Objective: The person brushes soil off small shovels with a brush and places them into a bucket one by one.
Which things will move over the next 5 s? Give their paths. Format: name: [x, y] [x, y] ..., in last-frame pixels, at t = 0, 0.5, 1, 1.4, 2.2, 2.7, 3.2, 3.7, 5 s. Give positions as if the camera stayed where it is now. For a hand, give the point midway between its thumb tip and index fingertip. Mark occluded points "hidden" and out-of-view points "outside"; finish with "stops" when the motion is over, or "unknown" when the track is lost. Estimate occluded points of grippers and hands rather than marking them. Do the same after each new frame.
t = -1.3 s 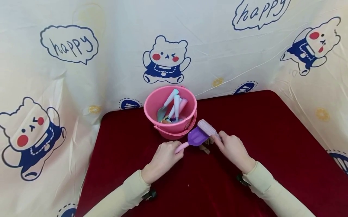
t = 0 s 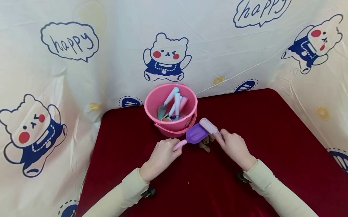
pale pink cleaning brush: [212, 129] [211, 132] [213, 133] [210, 133] [216, 130] [210, 143] [215, 140] [215, 140] [209, 145]
left hand: [174, 149] [175, 150] [174, 150] [175, 149] [177, 150] [180, 148] stops
right hand: [213, 140] [214, 141] [216, 141] [213, 142] [218, 139] [209, 150] [213, 148] [214, 148] [210, 152]

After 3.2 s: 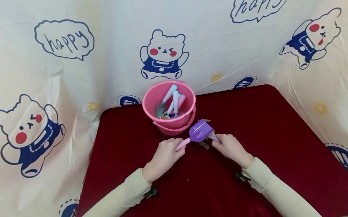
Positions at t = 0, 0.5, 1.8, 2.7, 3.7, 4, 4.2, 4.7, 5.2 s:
purple shovel with pink handle: [195, 134] [196, 133] [196, 134] [197, 134] [181, 116] [170, 100] [173, 106] [170, 113] [170, 109]
pale pink cleaning brush: [214, 137] [214, 137] [208, 143] [212, 138] [213, 134] [213, 135] [214, 135] [215, 137] [214, 138]
left hand: [178, 147] [179, 146] [180, 146] [180, 147] [165, 127] [156, 112] [161, 111] [164, 110] [159, 106]

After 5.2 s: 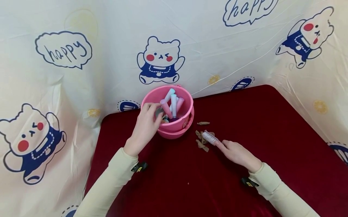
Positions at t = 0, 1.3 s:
pale pink cleaning brush: [213, 140] [229, 126]
left hand: [157, 110] [159, 149]
right hand: [214, 148] [227, 137]

